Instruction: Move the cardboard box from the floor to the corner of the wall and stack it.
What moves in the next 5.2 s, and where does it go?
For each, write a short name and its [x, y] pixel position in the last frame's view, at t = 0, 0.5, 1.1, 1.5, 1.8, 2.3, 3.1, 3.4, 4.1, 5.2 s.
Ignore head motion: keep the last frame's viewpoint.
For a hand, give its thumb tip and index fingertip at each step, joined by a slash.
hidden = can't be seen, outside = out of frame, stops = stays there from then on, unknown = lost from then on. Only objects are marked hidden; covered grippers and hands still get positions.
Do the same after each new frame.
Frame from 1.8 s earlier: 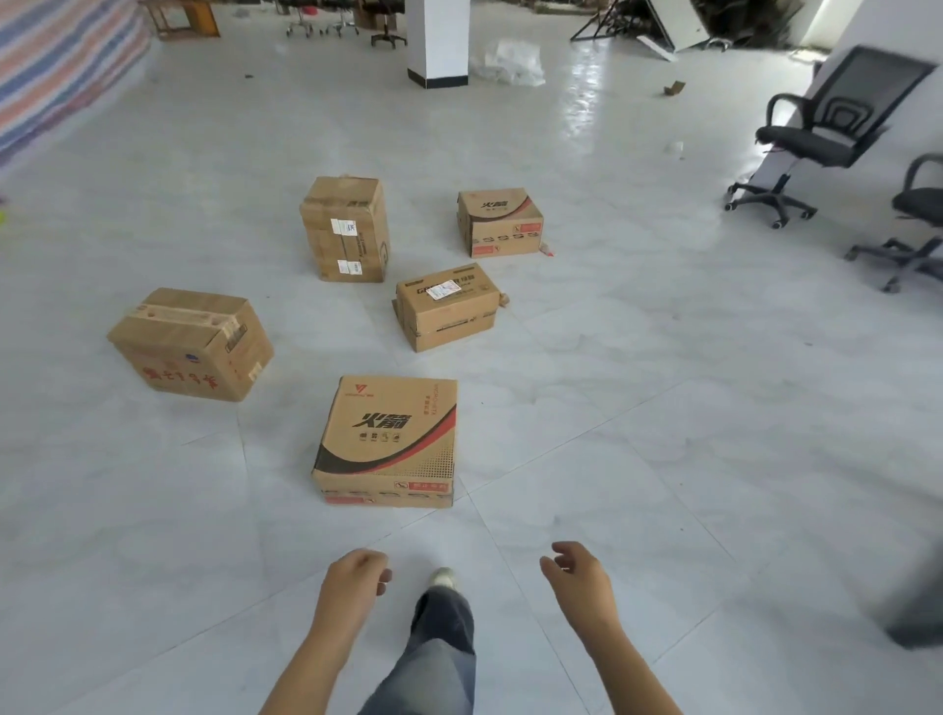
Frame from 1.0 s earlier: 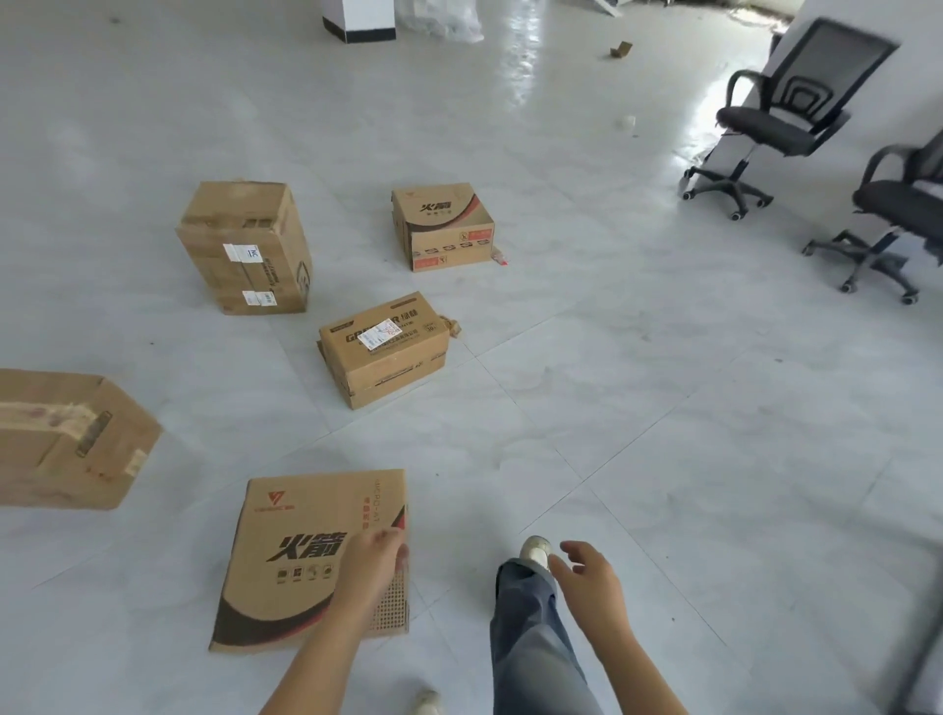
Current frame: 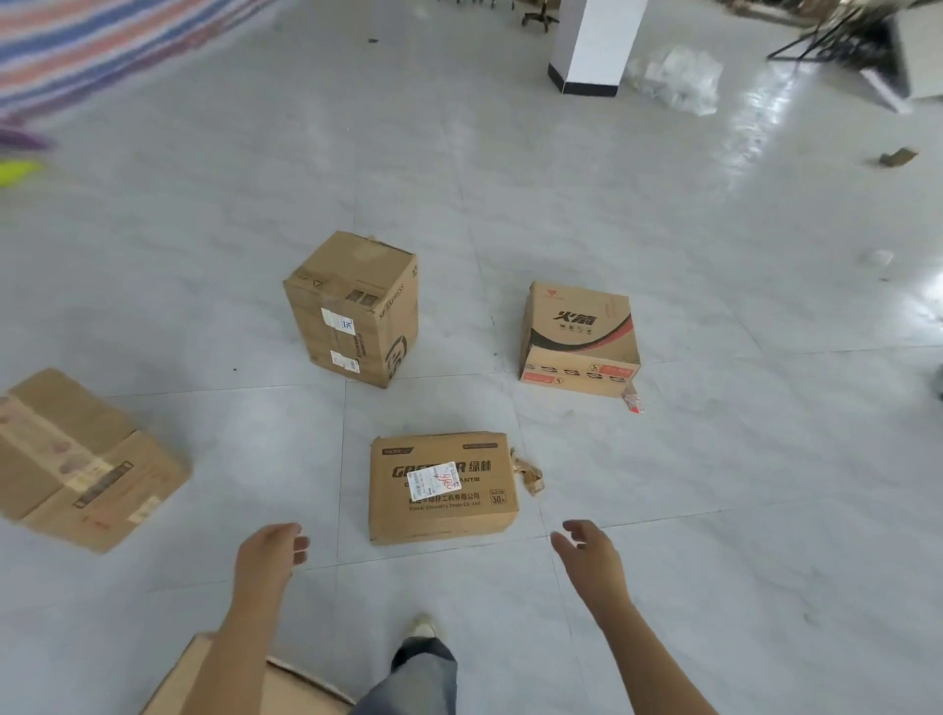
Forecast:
Greener tools cardboard box with white label: [442, 486] [442, 486] [441, 489] [448, 485] [453, 472] [443, 453] [445, 456] [444, 458] [491, 467] outside
left hand: [294, 531]/[302, 535] [380, 432]/[384, 437] [388, 465]/[373, 466] [396, 456]/[378, 460] [400, 442]/[385, 446] [382, 453]/[371, 469] [382, 449]/[382, 453] [387, 445]/[386, 447] [418, 432]/[414, 430] outside
right hand: [556, 533]/[563, 522] [513, 447]/[518, 441] [488, 452]/[504, 436] [491, 453]/[520, 437] [502, 443]/[529, 427] [506, 443]/[518, 442] [494, 426]/[493, 401] [495, 420]/[494, 414] [557, 411]/[555, 413] outside

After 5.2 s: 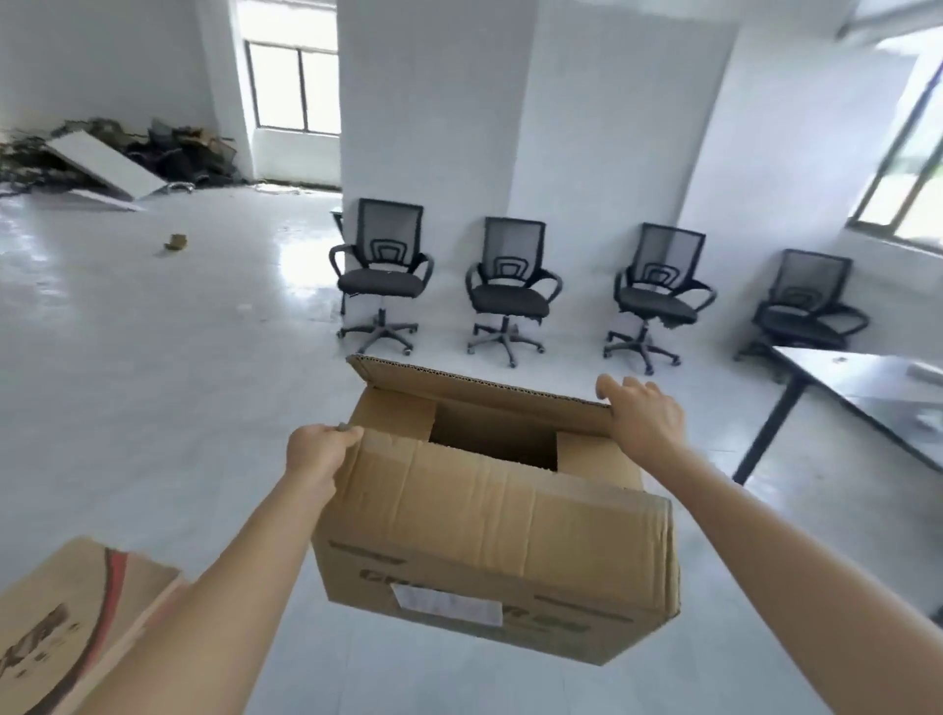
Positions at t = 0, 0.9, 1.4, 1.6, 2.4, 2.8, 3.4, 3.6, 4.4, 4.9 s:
Greener tools cardboard box with white label: [494, 516] outside hidden hidden hidden hidden hidden hidden hidden hidden
left hand: [362, 428]/[354, 431] outside outside outside unknown

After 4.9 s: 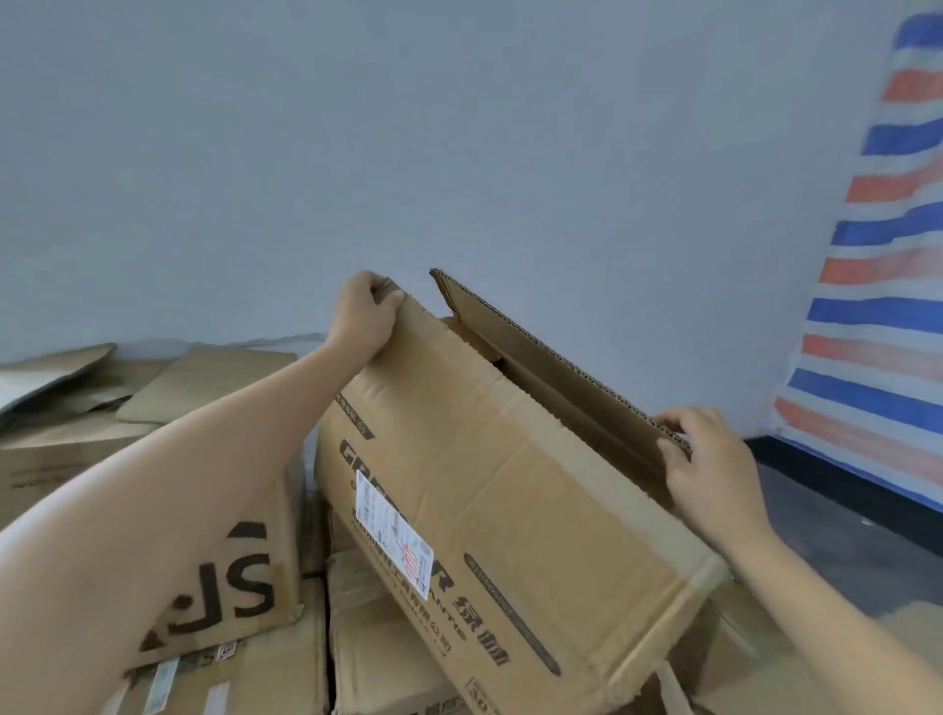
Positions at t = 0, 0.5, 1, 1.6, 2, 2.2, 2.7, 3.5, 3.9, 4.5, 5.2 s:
Greener tools cardboard box with white label: [508, 509] [415, 458] [394, 460] [350, 492] [334, 504] [328, 507] [335, 513] hidden hidden hidden hidden
left hand: [393, 286]/[386, 281] [385, 387]/[363, 383] [400, 419]/[375, 380] [365, 434]/[370, 422] [349, 445]/[353, 451] [347, 438]/[355, 433] [472, 588]/[480, 549] unknown
right hand: [661, 440]/[649, 423] [483, 431]/[466, 410] [497, 386]/[476, 408] [435, 426]/[447, 409] [438, 442]/[445, 439] [463, 450]/[491, 435] outside/[713, 682] unknown

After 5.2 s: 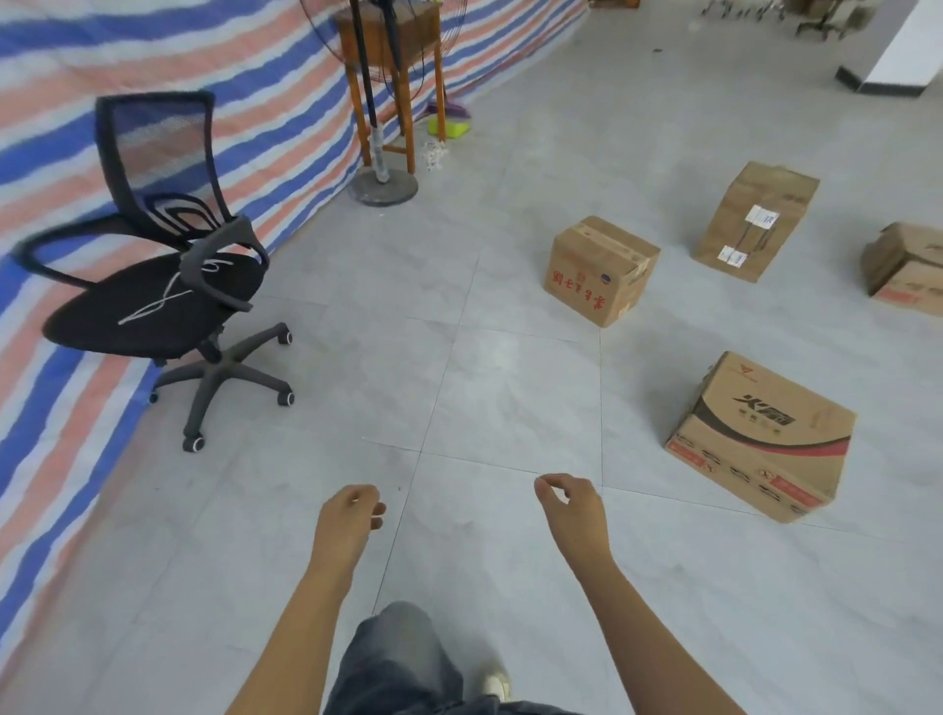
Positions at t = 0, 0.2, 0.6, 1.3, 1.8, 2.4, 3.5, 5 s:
taped Moutai cardboard box with red lettering: [601, 270] [601, 270] [601, 270] [601, 270] [601, 270] [601, 270] [601, 270] [687, 91]
left hand: [373, 492]/[382, 493] [391, 432]/[399, 436] [395, 264]/[400, 268] [462, 176]/[465, 178] [493, 153]/[495, 157] [533, 148]/[534, 150] [569, 192]/[571, 190] [656, 32]/[660, 40]
right hand: [539, 479]/[527, 481] [536, 411]/[532, 411] [512, 282]/[514, 286] [554, 171]/[554, 175] [565, 165]/[570, 171] [596, 173]/[600, 181] [630, 224]/[632, 233] [733, 74]/[730, 79]

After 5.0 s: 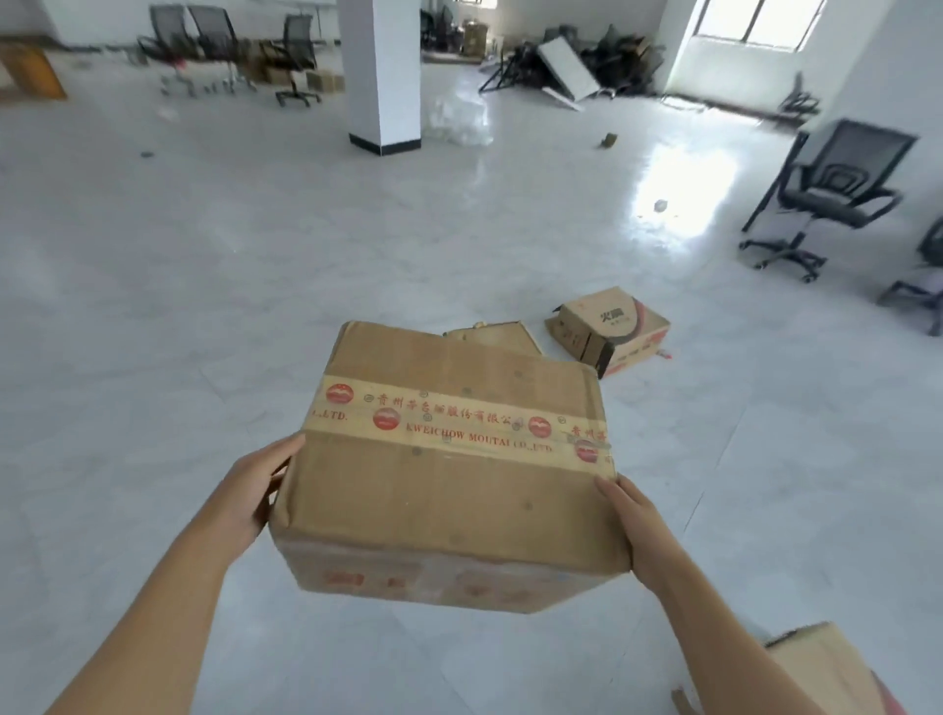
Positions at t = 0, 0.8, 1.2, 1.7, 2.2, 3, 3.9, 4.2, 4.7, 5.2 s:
taped Moutai cardboard box with red lettering: [449, 464] outside hidden hidden hidden hidden hidden hidden hidden hidden
left hand: [306, 433]/[333, 440] [849, 297]/[880, 411] unknown

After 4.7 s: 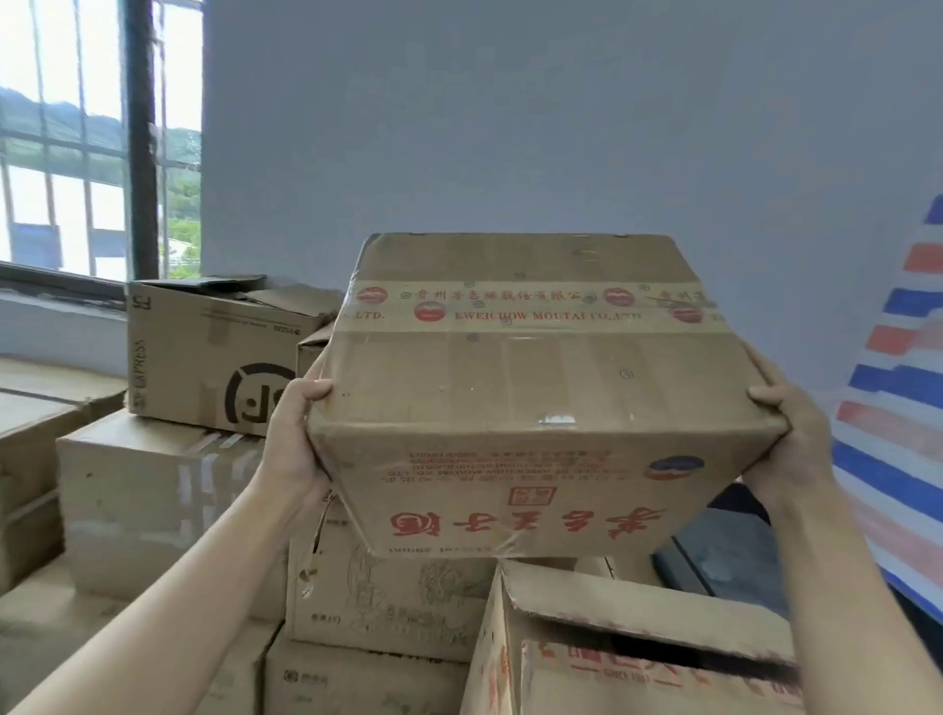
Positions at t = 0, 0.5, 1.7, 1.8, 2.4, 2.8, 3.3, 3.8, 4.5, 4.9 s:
taped Moutai cardboard box with red lettering: [538, 395] [530, 370] [489, 363] [476, 353] [484, 384] hidden hidden hidden hidden hidden
left hand: [328, 381]/[358, 339] [422, 340]/[438, 320] [466, 321]/[463, 319] [497, 334]/[502, 330] [484, 569]/[497, 586] outside unknown
right hand: [744, 387]/[722, 337] [672, 376]/[660, 348] [571, 367]/[589, 377] [561, 393]/[579, 398] outside unknown

